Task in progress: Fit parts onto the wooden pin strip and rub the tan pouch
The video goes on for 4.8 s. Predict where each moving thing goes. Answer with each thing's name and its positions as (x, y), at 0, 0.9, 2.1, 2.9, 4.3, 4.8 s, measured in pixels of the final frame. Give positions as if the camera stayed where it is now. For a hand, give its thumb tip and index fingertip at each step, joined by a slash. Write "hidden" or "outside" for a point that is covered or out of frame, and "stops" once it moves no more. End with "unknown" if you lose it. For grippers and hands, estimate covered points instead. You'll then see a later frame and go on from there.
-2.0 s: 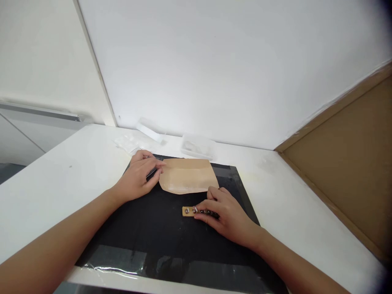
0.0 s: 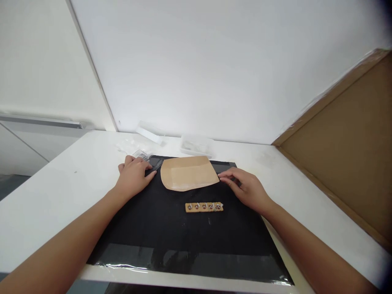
black nail file: (156, 167) (155, 162) (164, 162) (165, 163) stops
left hand: (155, 171)/(152, 170) (153, 164)/(151, 169) (160, 165)/(159, 169) stops
right hand: (223, 178)/(219, 177) (231, 173)/(233, 178) (230, 178)/(234, 183) (234, 185)/(238, 189) (236, 179)/(241, 184) (231, 186)/(236, 190)

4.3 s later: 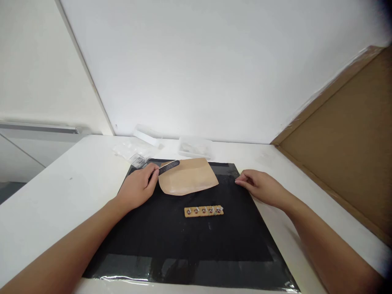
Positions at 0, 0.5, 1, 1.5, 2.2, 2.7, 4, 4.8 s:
right hand: (236, 180)/(241, 185) (231, 189)/(236, 192) (245, 175)/(249, 179) (236, 181)/(244, 185) (238, 178)/(244, 183) (241, 175)/(247, 180) (241, 178)/(251, 183) (249, 175)/(258, 180)

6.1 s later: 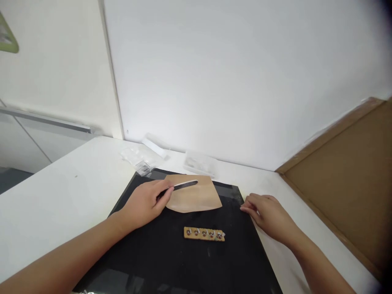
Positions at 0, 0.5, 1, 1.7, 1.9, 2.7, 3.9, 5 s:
black nail file: (176, 187) (173, 183) (176, 184) (178, 186) (181, 190) (186, 194) (185, 189) (182, 190)
left hand: (172, 188)/(175, 187) (168, 186)/(168, 194) (170, 189)/(171, 191) (172, 188)/(172, 203) (176, 194)/(176, 210) (180, 200)/(175, 217) (177, 198)/(176, 210) (179, 195)/(175, 212)
right hand: (243, 204)/(250, 211) (242, 204)/(253, 212) (249, 204)/(262, 212) (193, 191)/(195, 196) (193, 189)/(195, 192) (196, 193)/(198, 199) (192, 191)/(191, 197) (192, 187)/(192, 195)

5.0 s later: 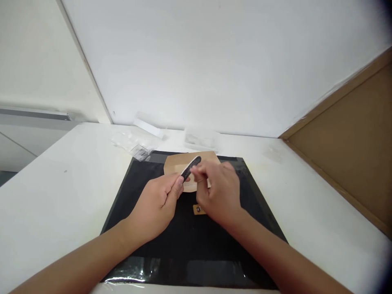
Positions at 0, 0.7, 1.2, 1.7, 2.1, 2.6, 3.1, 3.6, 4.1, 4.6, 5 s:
small clear nail tip: (192, 169) (191, 171) (191, 174) (196, 172) (191, 179) (187, 184) (195, 178) (196, 171) (194, 171) (198, 168) (191, 170)
left hand: (185, 177)/(183, 196) (185, 180)/(188, 193) (186, 184)/(187, 195) (180, 177)/(186, 187) (180, 175)/(190, 172) (180, 176)/(191, 167) (184, 181)/(192, 166) (183, 179)/(189, 173) (180, 178)/(187, 171) (180, 180)/(187, 175) (178, 180)/(182, 181)
right hand: (198, 167)/(199, 174) (197, 167)/(199, 176) (198, 169)/(199, 177) (197, 172)/(198, 178) (194, 177)/(201, 178) (191, 186)/(193, 181) (199, 176)/(200, 171) (197, 174)/(198, 172) (198, 174)/(194, 175) (200, 169)/(202, 172) (195, 171)/(195, 176)

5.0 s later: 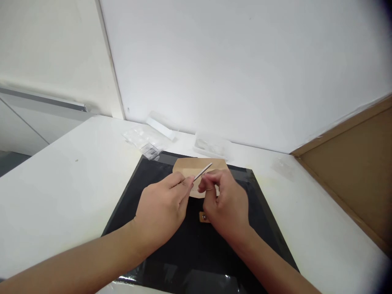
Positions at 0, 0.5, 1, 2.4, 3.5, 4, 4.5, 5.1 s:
black nail file: (197, 176) (199, 177) (198, 176) (180, 172) (190, 173) stops
small clear nail tip: (203, 176) (202, 177) (199, 180) (208, 179) (206, 194) (204, 196) (210, 203) (207, 213)
left hand: (191, 184)/(193, 186) (189, 186)/(193, 187) (188, 186)/(194, 183) (176, 169)/(174, 170) (207, 194)/(211, 193) (208, 197)/(205, 197) (195, 188)/(191, 197) (191, 187)/(189, 196)
right hand: (208, 177)/(207, 182) (208, 176)/(208, 182) (204, 177)/(205, 184) (211, 180)/(216, 182) (207, 199)/(215, 208) (203, 199)/(210, 188) (207, 213)/(214, 202) (207, 229)/(215, 216)

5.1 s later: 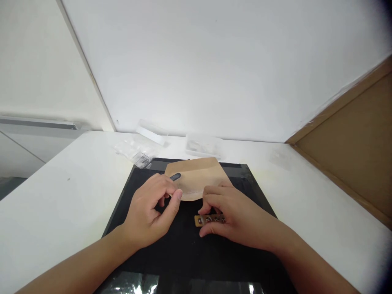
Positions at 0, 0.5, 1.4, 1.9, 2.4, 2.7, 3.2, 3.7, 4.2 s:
black nail file: (173, 178) (173, 178) (173, 178) (173, 178) (173, 178) (173, 178) (166, 185) (157, 198) (142, 159)
left hand: (177, 192)/(176, 202) (179, 195)/(177, 206) (182, 198)/(181, 206) (181, 196)/(181, 205) (181, 195)/(178, 204) (167, 176)/(164, 182) (167, 187)/(163, 182) (169, 201)/(165, 184) (150, 158)/(150, 163)
right hand: (200, 233)/(207, 218) (200, 232)/(204, 218) (200, 229)/(204, 220) (202, 232)/(200, 220) (203, 239)/(201, 214) (209, 196)/(213, 199) (229, 170)/(214, 163) (224, 171)/(219, 156) (212, 181)/(209, 180)

